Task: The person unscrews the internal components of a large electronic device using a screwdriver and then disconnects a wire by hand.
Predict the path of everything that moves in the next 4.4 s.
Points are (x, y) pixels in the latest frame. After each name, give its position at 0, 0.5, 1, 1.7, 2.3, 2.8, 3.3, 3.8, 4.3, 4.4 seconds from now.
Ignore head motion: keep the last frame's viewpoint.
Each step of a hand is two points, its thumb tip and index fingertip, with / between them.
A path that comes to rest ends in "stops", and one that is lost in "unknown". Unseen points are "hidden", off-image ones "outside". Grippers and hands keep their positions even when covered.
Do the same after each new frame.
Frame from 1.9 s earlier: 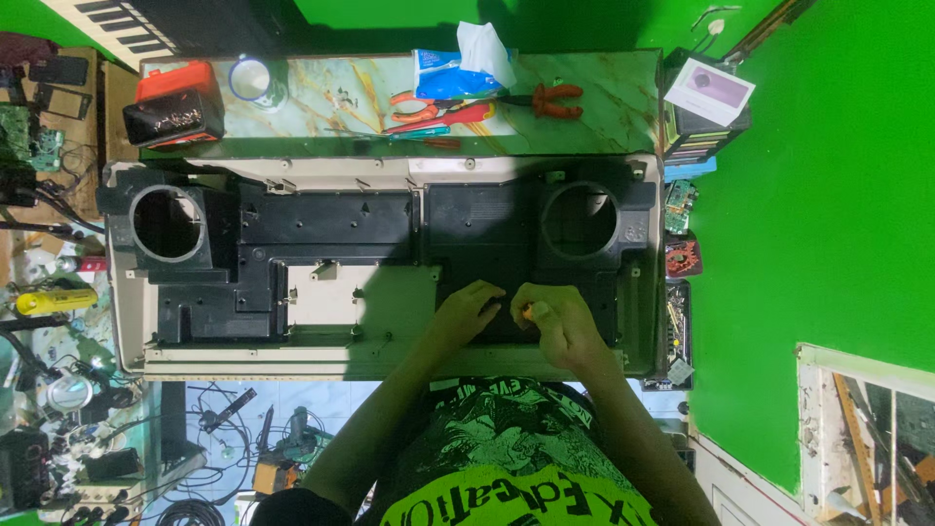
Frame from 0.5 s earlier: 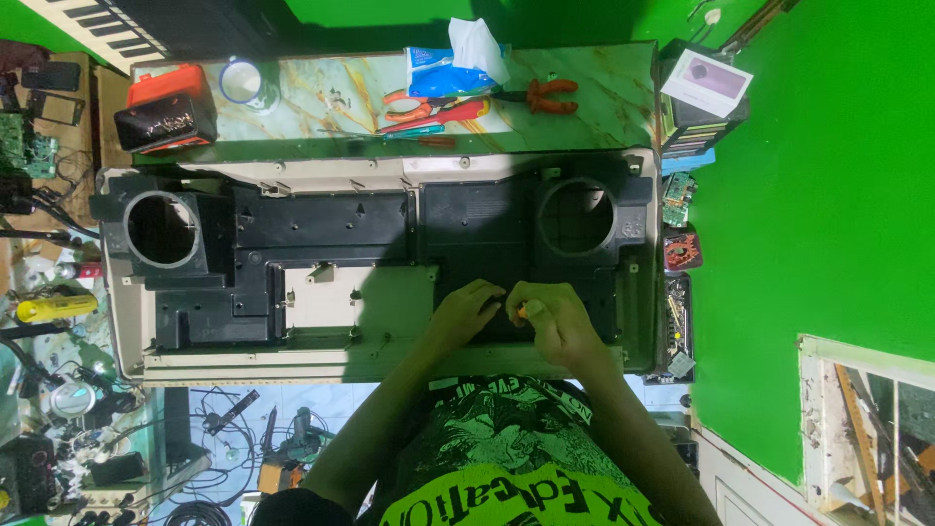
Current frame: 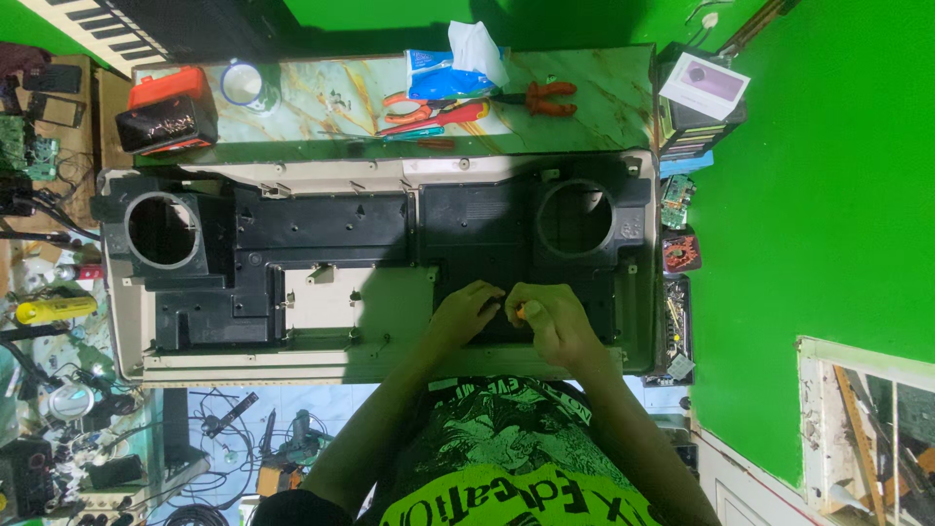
orange-handled screwdriver: (522, 313) (525, 306) (525, 303) (526, 299) (527, 291) (512, 281) (508, 294) hidden hidden hidden
left hand: (498, 307)/(502, 292) (500, 303)/(504, 289) (502, 301)/(505, 288) (504, 300)/(506, 286) (505, 295)/(508, 280) (510, 291)/(513, 282) (512, 291)/(514, 285) (515, 292)/(515, 289) stops
right hand: (529, 302)/(516, 317) (530, 293)/(517, 311) (531, 287)/(517, 307) (532, 285)/(520, 305) (533, 275)/(521, 297) (518, 279)/(512, 283) (517, 292)/(527, 290) (525, 286)/(552, 297) stops

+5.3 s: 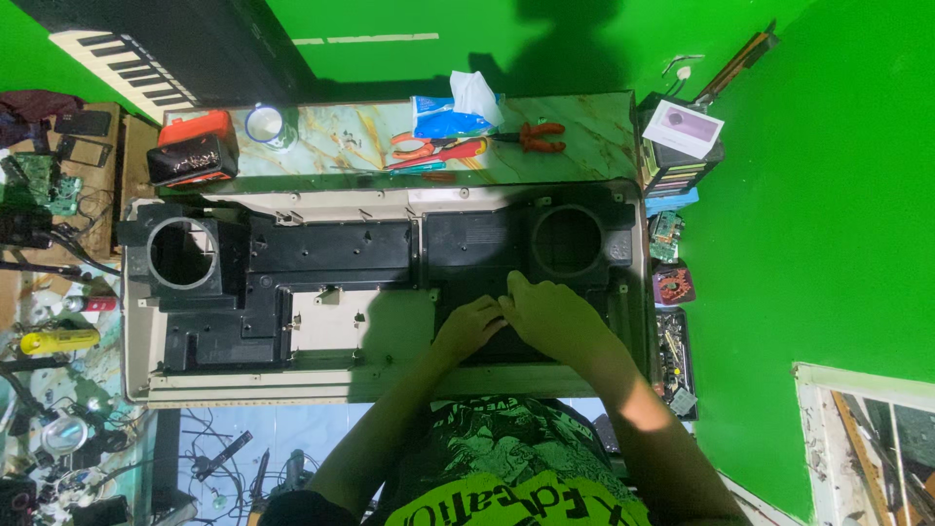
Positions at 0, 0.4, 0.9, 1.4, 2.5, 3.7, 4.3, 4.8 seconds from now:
right hand: (503, 302)/(520, 297) (503, 303)/(517, 298) (496, 315)/(509, 308) (495, 313)/(510, 311) (504, 313)/(521, 303) (496, 327)/(515, 317) (503, 328)/(508, 312) (499, 340)/(510, 325)

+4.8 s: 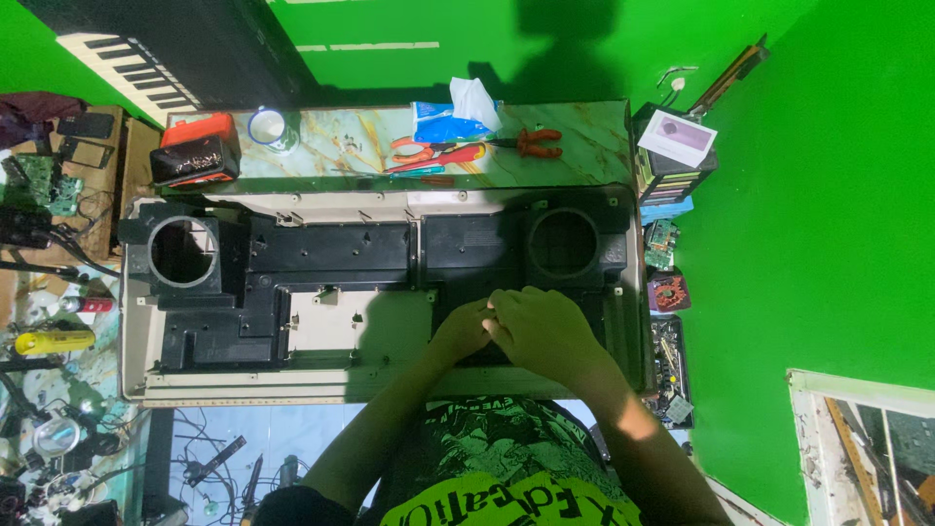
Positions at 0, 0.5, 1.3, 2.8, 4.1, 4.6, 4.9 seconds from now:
right hand: (485, 324)/(495, 311) (483, 311)/(493, 299) (484, 309)/(512, 310) (482, 309)/(495, 296) (488, 316)/(498, 305) (488, 324)/(500, 313) (488, 304)/(516, 306)

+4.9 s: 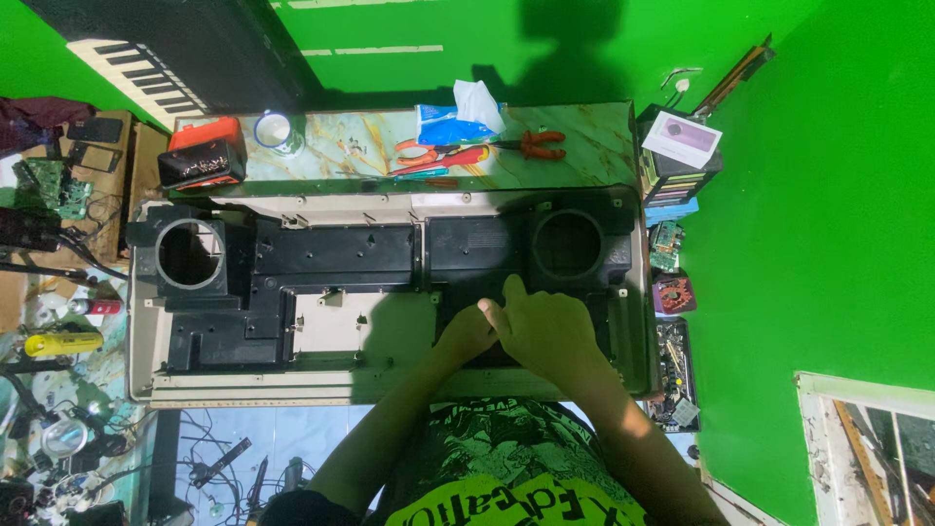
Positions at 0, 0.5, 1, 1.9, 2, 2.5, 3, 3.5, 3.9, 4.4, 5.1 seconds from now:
right hand: (488, 306)/(517, 307) (493, 322)/(499, 307) (484, 309)/(520, 317) (489, 307)/(515, 303) (494, 305)/(516, 306) (499, 311)/(507, 298) (492, 296)/(516, 295) (493, 304)/(500, 291) (486, 310)/(501, 296) (494, 293)/(514, 301) (487, 298)/(507, 302)

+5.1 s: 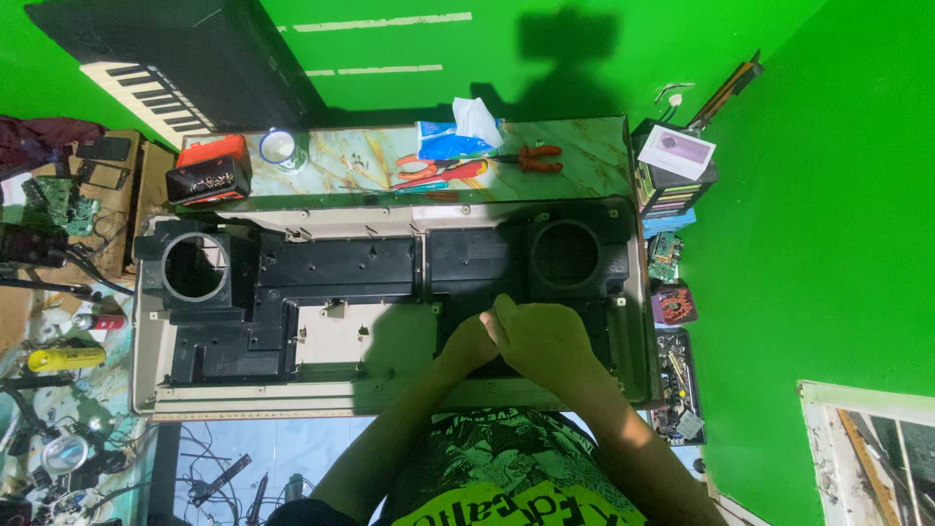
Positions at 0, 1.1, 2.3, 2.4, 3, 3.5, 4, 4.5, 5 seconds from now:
orange-handled screwdriver: hidden (484, 315) (492, 336) (492, 332) (485, 328) (486, 325) stops
right hand: (487, 319)/(507, 322) (482, 326)/(490, 314) (494, 347)/(502, 337) (490, 342)/(505, 336) (487, 343)/(493, 329) (475, 330)/(498, 330) (489, 334)/(492, 317) (480, 327)/(504, 332) (476, 341)/(498, 333)

